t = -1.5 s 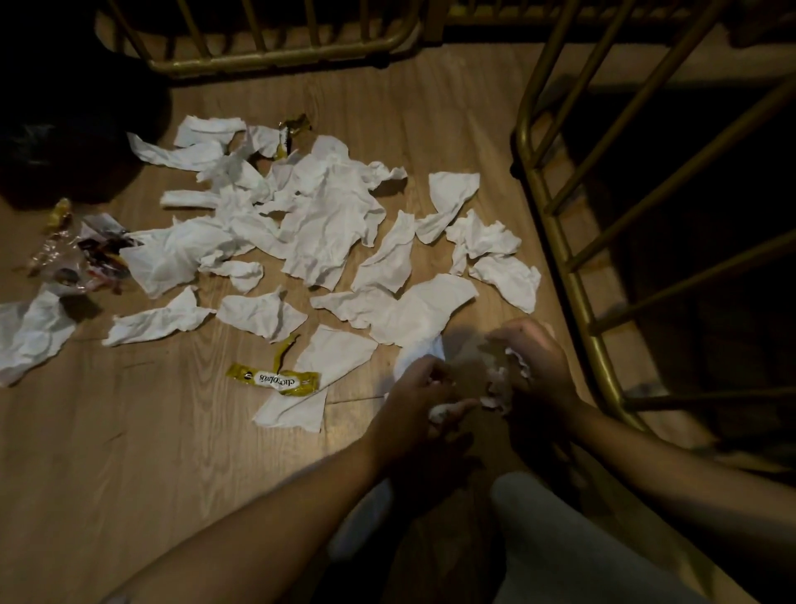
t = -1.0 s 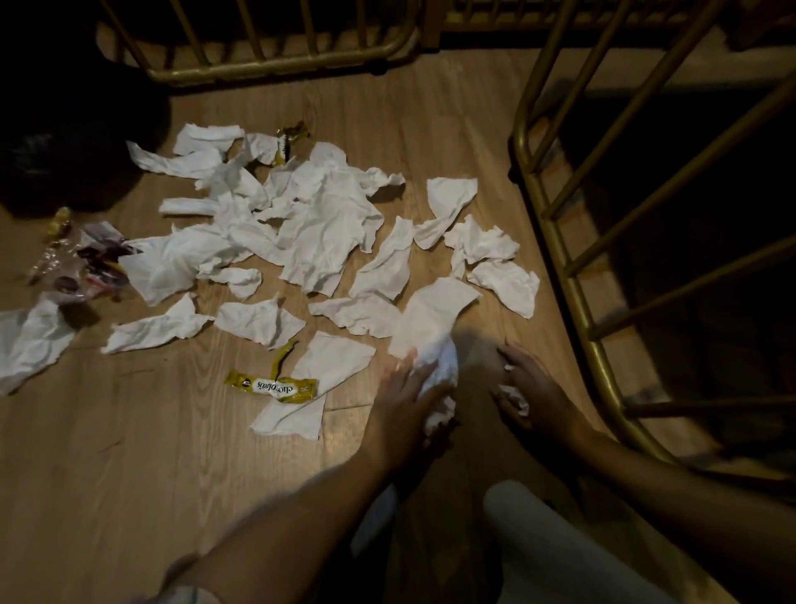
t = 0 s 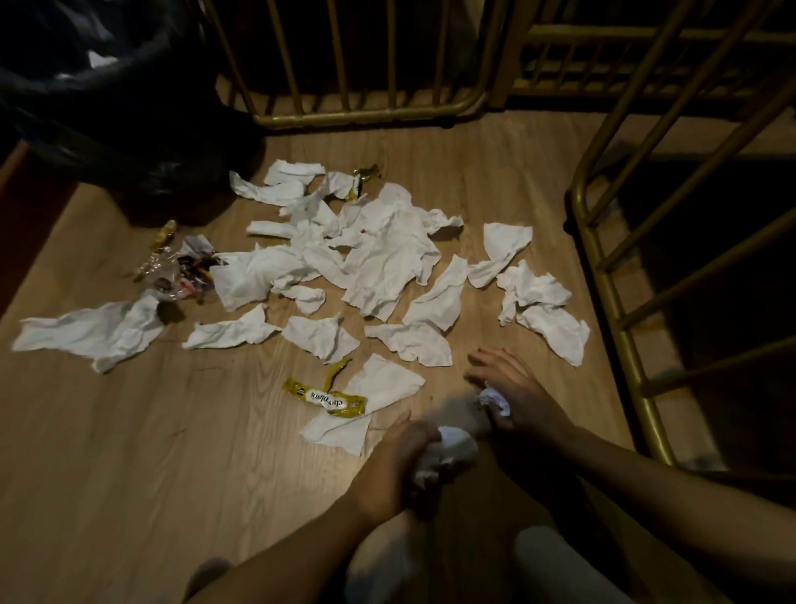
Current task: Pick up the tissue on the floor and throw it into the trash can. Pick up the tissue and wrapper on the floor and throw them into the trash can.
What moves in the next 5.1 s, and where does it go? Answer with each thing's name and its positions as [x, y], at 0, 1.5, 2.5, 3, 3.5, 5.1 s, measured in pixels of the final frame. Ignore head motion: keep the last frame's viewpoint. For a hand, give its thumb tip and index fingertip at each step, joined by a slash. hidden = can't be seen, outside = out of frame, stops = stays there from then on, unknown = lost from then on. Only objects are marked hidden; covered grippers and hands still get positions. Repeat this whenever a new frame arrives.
yellow wrapper with white label: [326, 400] [406, 396] [182, 97] outside hidden [44, 36]
small crumpled white tissue: [494, 400] [440, 398] [309, 147] [107, 12] outside hidden
broad white tissue: [448, 451] [361, 436] [240, 142] [74, 29] outside hidden
flat white tissue: [366, 401] [387, 407] hidden hidden hidden hidden
long wide white tissue: [99, 333] [99, 333] [99, 333] hidden hidden [146, 355]
left hand: [446, 472]/[447, 432] [376, 429]/[379, 410] [246, 118]/[239, 132] outside outside [51, 320]/[62, 295]
right hand: [474, 402]/[467, 374] [428, 397]/[440, 396] [303, 157]/[307, 147] [81, 16]/[96, 1] outside unknown

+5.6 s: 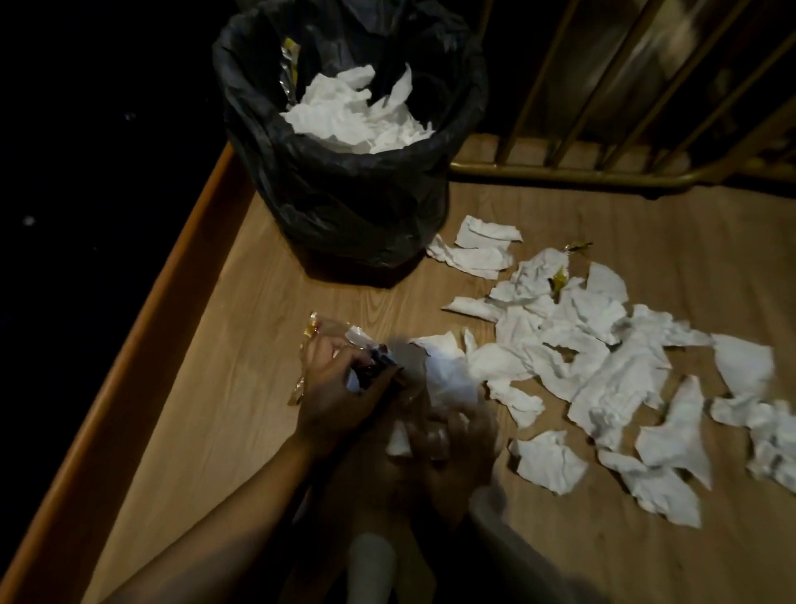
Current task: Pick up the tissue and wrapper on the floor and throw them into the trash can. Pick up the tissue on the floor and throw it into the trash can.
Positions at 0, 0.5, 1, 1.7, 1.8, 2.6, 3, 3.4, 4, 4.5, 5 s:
clear and dark red plastic wrapper: [363, 361] [356, 369] [479, 311] [445, 384] [440, 372] [410, 307] [402, 191] outside [397, 97] stops
narrow crumpled white tissue: [417, 440] [486, 442] [687, 336] hidden hidden hidden hidden hidden hidden hidden hidden
squarish white tissue: [549, 462] [549, 462] [549, 462] [532, 461] hidden hidden hidden hidden hidden hidden hidden
large crumpled white tissue: [454, 367] [454, 367] [454, 367] [467, 383] [467, 367] [435, 332] [456, 182] outside [280, 22] [306, 7] hidden
small curled white tissue: [519, 403] [519, 403] [519, 403] [519, 403] [519, 403] [497, 384] [513, 221] [443, 6] hidden hidden hidden
left hand: [392, 369]/[372, 365] [367, 375]/[357, 346] [504, 319]/[485, 314] [462, 408]/[464, 389] [449, 386]/[466, 367] [449, 318]/[435, 300] [446, 181]/[442, 168] outside [354, 27]/outside [575, 50]/[576, 2] [657, 359]/[665, 329]
right hand: [414, 444]/[430, 417] [481, 422]/[477, 388] [677, 311]/[678, 305] [522, 467]/[532, 432] [525, 456]/[536, 437] [485, 374]/[489, 368] [491, 191]/[494, 217] outside [413, 30]/outside [626, 84]/[614, 69] [709, 365]/[731, 330]

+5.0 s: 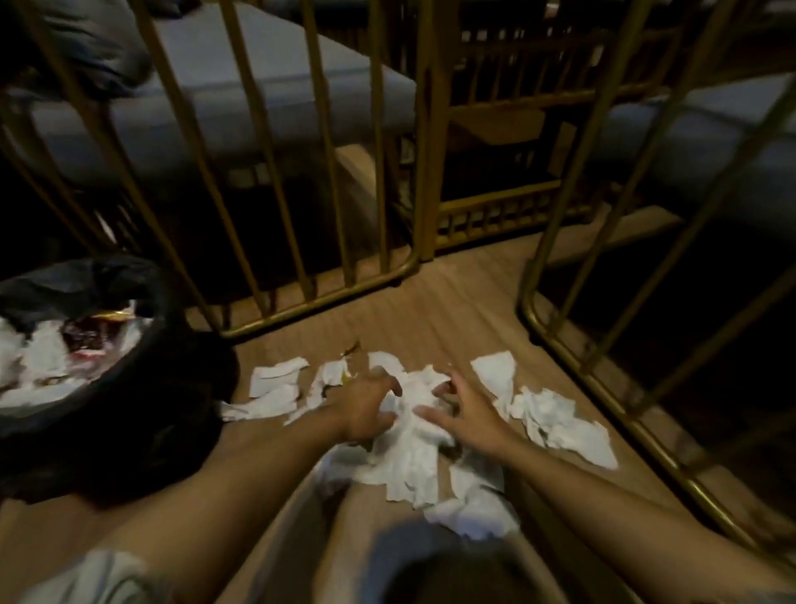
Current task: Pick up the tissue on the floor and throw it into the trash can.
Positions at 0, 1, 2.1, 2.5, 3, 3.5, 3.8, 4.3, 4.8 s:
large wrinkled white tissue: [414, 442] [453, 425] [436, 434] [374, 358] [166, 280] outside [25, 328] [13, 360] [13, 360]
tapered white tissue: [473, 514] [535, 430] hidden hidden hidden hidden hidden hidden hidden
twisted white tissue clump: [562, 426] [562, 426] [516, 441] [431, 389] [227, 321] [50, 300] [81, 338] hidden hidden
left hand: [400, 418]/[401, 390] [477, 415]/[464, 421] [436, 430]/[444, 407] [370, 350]/[376, 333] [155, 253]/[135, 236] outside [50, 338]/outside [39, 288]/[7, 275] [248, 334]/[254, 331]
right hand: [415, 409]/[431, 371] [518, 424]/[527, 414] [510, 454]/[514, 426] [434, 384]/[424, 384] [191, 278]/[199, 299] [8, 227]/[34, 259] [32, 283]/[65, 269] [121, 318]/[132, 285] [261, 292]/[273, 308]

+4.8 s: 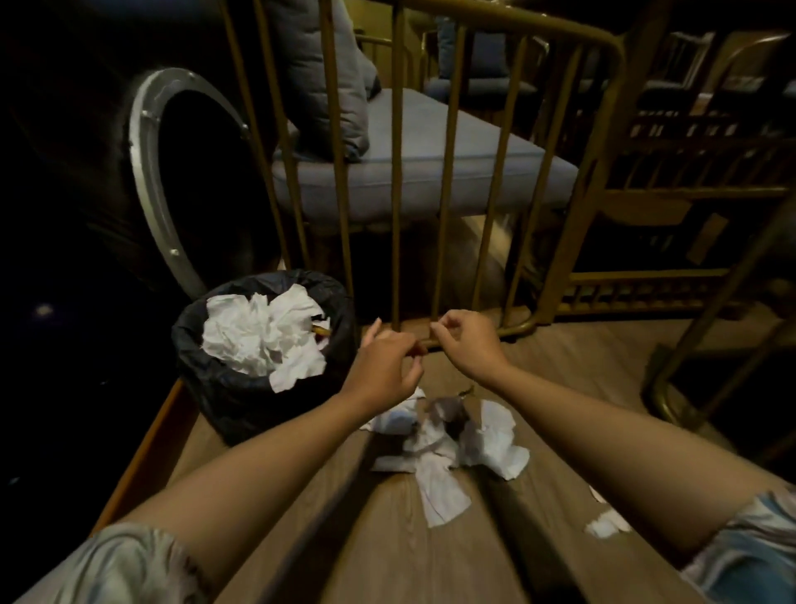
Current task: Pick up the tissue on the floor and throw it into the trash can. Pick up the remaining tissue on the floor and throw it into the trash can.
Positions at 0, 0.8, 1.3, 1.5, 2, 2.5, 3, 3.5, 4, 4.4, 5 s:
small torn gold wrapper: [463, 399] [463, 399] [463, 399] [463, 399] [463, 399] [463, 399] [463, 399] [463, 399] [471, 411] [477, 420] hidden
triangular white tissue: [606, 517] [606, 517] [624, 448] [622, 458] [588, 454] hidden hidden hidden hidden hidden hidden
folded white tissue: [396, 398] [396, 398] [396, 398] [396, 398] [396, 398] [396, 398] [396, 398] [396, 398] [396, 398] [412, 400] [402, 405]
white tissue strip: [384, 419] [384, 419] [384, 419] [384, 419] [384, 419] [384, 419] [384, 419] [374, 423] [364, 427] hidden hidden
ragged white tissue: [433, 476] [433, 476] [429, 459] [443, 467] [420, 468] [419, 448] [420, 452] [392, 409] [402, 436] hidden hidden
creased white tissue: [495, 442] [495, 442] [495, 442] [495, 442] [495, 442] [482, 436] [479, 442] [487, 431] [461, 445] [479, 434] [455, 408]
left hand: [420, 355]/[423, 353] [472, 474]/[440, 436] [424, 463]/[419, 462] [445, 462]/[440, 475] [422, 481]/[405, 457] [426, 445]/[424, 446] [427, 468]/[409, 439] [394, 410]/[389, 403] [411, 444]/[400, 440] [418, 408]/[412, 380] [409, 411]/[410, 400]
right hand: [434, 323]/[440, 338] [566, 497]/[591, 458] [572, 495]/[587, 465] [588, 484]/[607, 485] [583, 494]/[575, 480] [490, 426]/[500, 445] [469, 462]/[479, 437] [489, 418]/[485, 422] [450, 441]/[456, 427] [462, 418]/[464, 404] [426, 403]/[449, 407]

